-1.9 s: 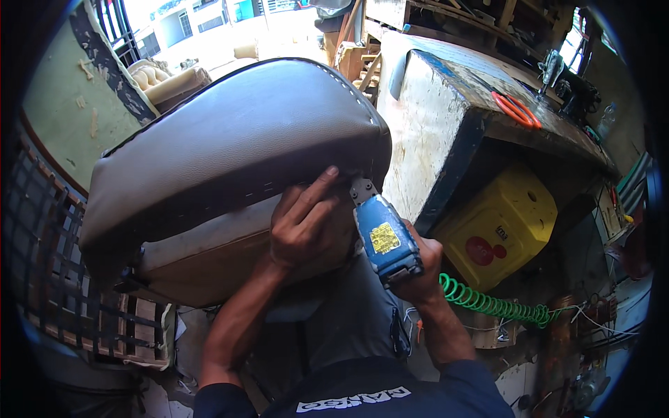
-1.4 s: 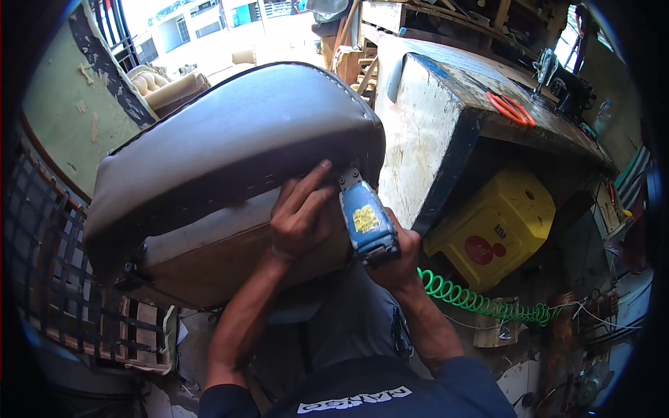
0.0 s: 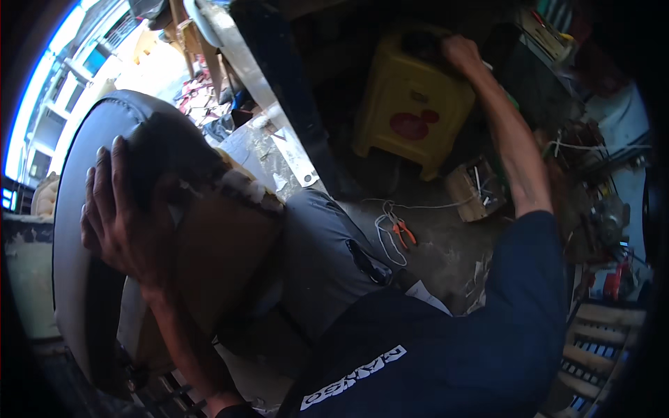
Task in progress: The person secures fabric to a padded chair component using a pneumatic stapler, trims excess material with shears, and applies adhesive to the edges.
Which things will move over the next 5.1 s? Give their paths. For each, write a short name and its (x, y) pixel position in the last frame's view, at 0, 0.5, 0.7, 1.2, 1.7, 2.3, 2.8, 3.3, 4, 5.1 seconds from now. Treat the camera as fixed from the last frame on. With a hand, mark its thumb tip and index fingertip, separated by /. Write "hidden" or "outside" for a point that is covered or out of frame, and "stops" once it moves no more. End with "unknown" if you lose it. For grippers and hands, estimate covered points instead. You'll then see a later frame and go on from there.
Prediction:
brown padded chair component: (152, 230) (119, 242) (119, 236) (116, 250) (113, 249) (105, 251) (108, 242) (104, 255) stops
blue pneumatic stapler: (423, 46) (412, 48) (412, 48) (412, 48) (412, 48) (412, 48) (412, 48) (414, 58) (42, 148) (55, 111)
small orange-handled pliers: (402, 231) (397, 234) (396, 236) (254, 231) (194, 197) (380, 207) (388, 256) stops
left hand: (157, 173)/(112, 141) (93, 202)/(86, 174) (101, 188)/(93, 161) (96, 193)/(88, 167) (99, 182)/(91, 158) (148, 186)/(143, 135) (147, 190)/(150, 140) (150, 190)/(152, 140) (141, 197)/(163, 138) (150, 194)/(177, 155)
right hand: (440, 48)/(442, 47) (381, 247)/(392, 224) (391, 240)/(400, 221) (282, 233)/(269, 202) (236, 214)/(241, 172) (376, 206)/(389, 208) (435, 88)/(440, 74) (435, 80)/(440, 61) (231, 81)/(252, 57) (203, 52)/(219, 43)

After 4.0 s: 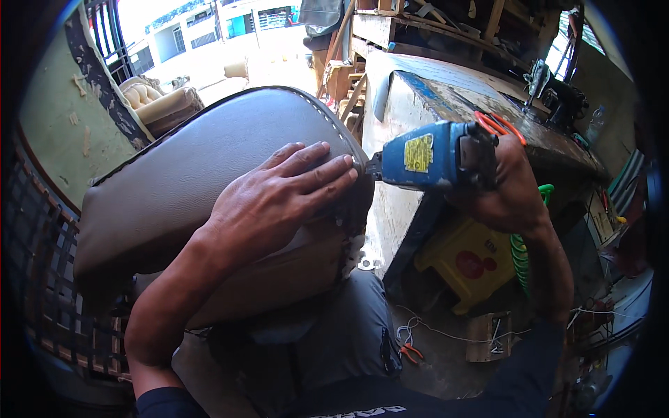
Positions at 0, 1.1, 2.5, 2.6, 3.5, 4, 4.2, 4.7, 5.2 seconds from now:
brown padded chair component: (225, 201) (219, 202) (143, 288) (141, 290) (106, 290) (113, 309) (112, 310) (112, 310) (106, 305)
blue pneumatic stapler: (437, 157) (396, 112) (404, 302) (400, 312) (136, 395) (46, 326) (50, 322) (47, 317) (32, 291)
left hand: (298, 194)/(357, 173) (307, 198)/(350, 190) (102, 304)/(100, 313) (114, 311)/(109, 320) (112, 320)/(117, 321) (114, 319)/(115, 313) (114, 321)/(116, 317) (113, 319)/(116, 320) (95, 321)/(104, 324)
right hand: (438, 183)/(452, 176) (427, 147)/(429, 144) (415, 297)/(424, 287) (417, 302)/(423, 294) (375, 345)/(375, 317) (86, 346)/(89, 322) (82, 338)/(87, 318) (75, 334)/(79, 312) (69, 289)/(75, 250)

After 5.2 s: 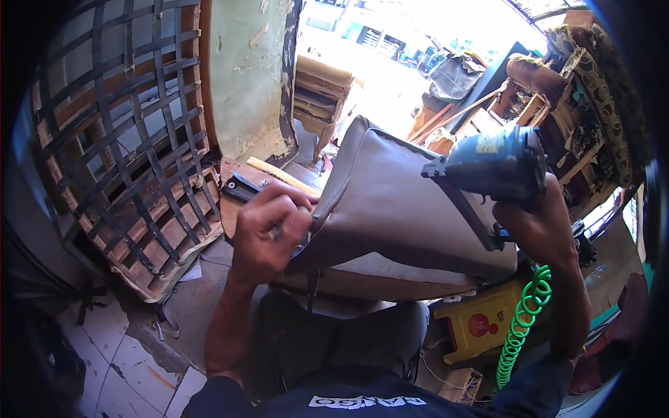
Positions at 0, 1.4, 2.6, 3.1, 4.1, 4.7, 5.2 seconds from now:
brown padded chair component: (392, 214) (389, 249) (411, 257) (379, 256) (382, 265) (381, 285) (403, 286)
blue pneumatic stapler: (489, 172) (451, 239) (475, 177) (462, 191) (461, 195) (462, 196) (467, 221)
left hand: (310, 213)/(302, 222) (379, 217)/(352, 193) (372, 202)/(356, 207) (376, 188)/(365, 190) (375, 200)/(363, 205) (372, 213)/(355, 218) (375, 239)/(367, 230)
right hand: (506, 209)/(480, 182) (450, 274)/(459, 211) (489, 219)/(470, 201) (468, 245)/(456, 246) (452, 244)/(441, 248) (452, 244)/(449, 253) (473, 263)/(470, 251)

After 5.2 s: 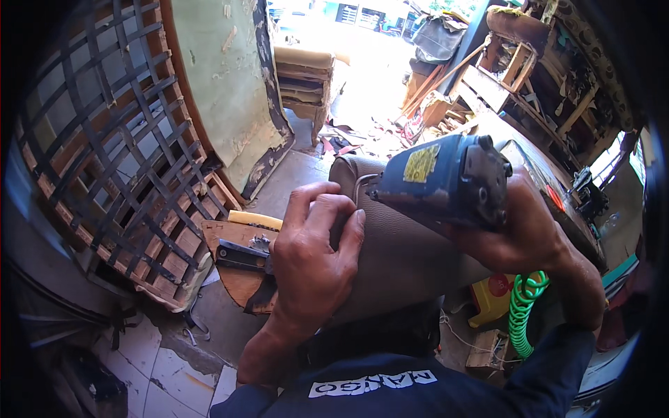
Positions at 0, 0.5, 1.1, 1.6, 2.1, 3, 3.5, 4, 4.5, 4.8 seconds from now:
brown padded chair component: (392, 256) (406, 256) (404, 245) (425, 215) (406, 181) (387, 166) (401, 156) (385, 146) (387, 143) (385, 149)
blue pneumatic stapler: (444, 183) (434, 188) (443, 197) (560, 220) (533, 262) hidden hidden hidden hidden hidden
large orange-handled shears: hidden hidden hidden (549, 195) (549, 195) (538, 206) (388, 191) (255, 216) (272, 199) (271, 200)
left hand: (358, 214)/(348, 207) (361, 218)/(353, 209) (346, 218)/(337, 209) (318, 199)/(309, 197) (291, 128)/(286, 132) (286, 104)/(274, 109) (303, 121)/(291, 126) (305, 121)/(297, 132) (307, 123)/(300, 129) (304, 128)/(296, 136)
right hand: (456, 226)/(453, 214) (452, 231)/(455, 213) (463, 237)/(453, 207) (559, 234)/(561, 220) (530, 271)/(534, 269) (541, 211)/(541, 203) (373, 199)/(377, 205) (240, 225)/(237, 235) (258, 200)/(245, 222) (258, 201)/(251, 217)

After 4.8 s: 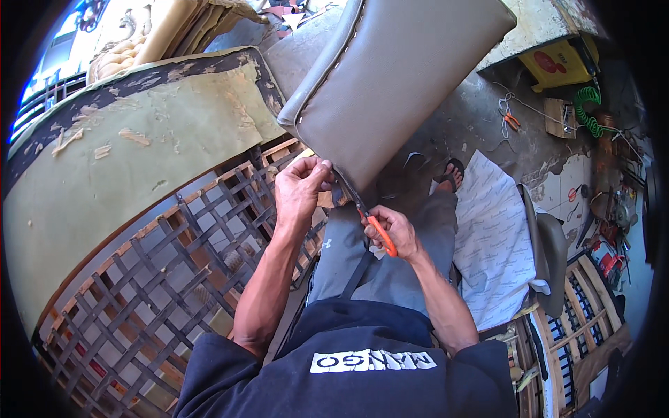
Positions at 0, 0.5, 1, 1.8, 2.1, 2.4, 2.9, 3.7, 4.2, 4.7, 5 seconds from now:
brown padded chair component: (389, 89) (395, 84) (393, 81) (385, 79) (381, 78) (376, 79) (369, 81) (408, 71) (401, 71) (396, 70) (394, 70)
large orange-handled shears: (369, 219) (376, 214) (378, 202) (361, 189) (355, 188) (353, 188) (344, 192) (361, 129) (351, 125) (346, 108) (342, 100)
left hand: (328, 160)/(328, 165) (336, 165)/(336, 169) (342, 167)/(345, 173) (336, 177)/(338, 183) (329, 178)/(331, 181) (324, 181)/(326, 181) (314, 185)/(314, 186) (341, 156)/(316, 142) (343, 152)/(320, 144) (346, 154)/(319, 140) (346, 152)/(319, 138)
right hand: (364, 227)/(364, 225) (370, 223)/(372, 222) (374, 214)/(377, 212) (360, 192)/(366, 201) (360, 190)/(361, 203) (359, 189)/(358, 203) (358, 192)/(347, 207) (356, 153)/(383, 138) (348, 149)/(374, 133) (337, 132)/(368, 112) (337, 126)/(369, 108)

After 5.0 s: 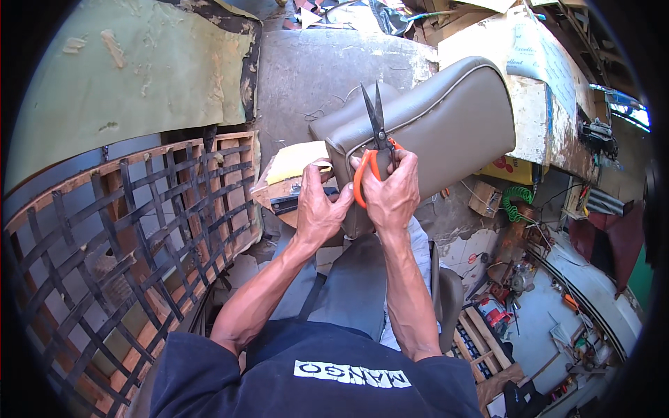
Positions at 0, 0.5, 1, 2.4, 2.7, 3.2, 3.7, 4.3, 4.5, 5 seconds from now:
large orange-handled shears: (378, 144) (359, 274) (347, 266) (357, 244) (361, 240) (365, 238) (366, 232) (361, 225) (359, 224) (343, 224)
left hand: (351, 186)/(328, 161) (350, 194)/(327, 167) (344, 191)/(322, 164) (322, 197)/(304, 187) (351, 212)/(336, 211) (352, 213)/(342, 217) (346, 219)/(338, 223) (346, 227)/(337, 230) (343, 230)/(334, 233) (315, 233)/(308, 235)
right hand: (359, 162)/(394, 161) (347, 285)/(354, 276) (337, 277)/(341, 266) (350, 256)/(351, 252) (353, 254)/(355, 249) (356, 249)/(357, 244) (359, 243)/(357, 239) (360, 230)/(353, 235) (357, 228)/(350, 237) (348, 227)/(328, 243)

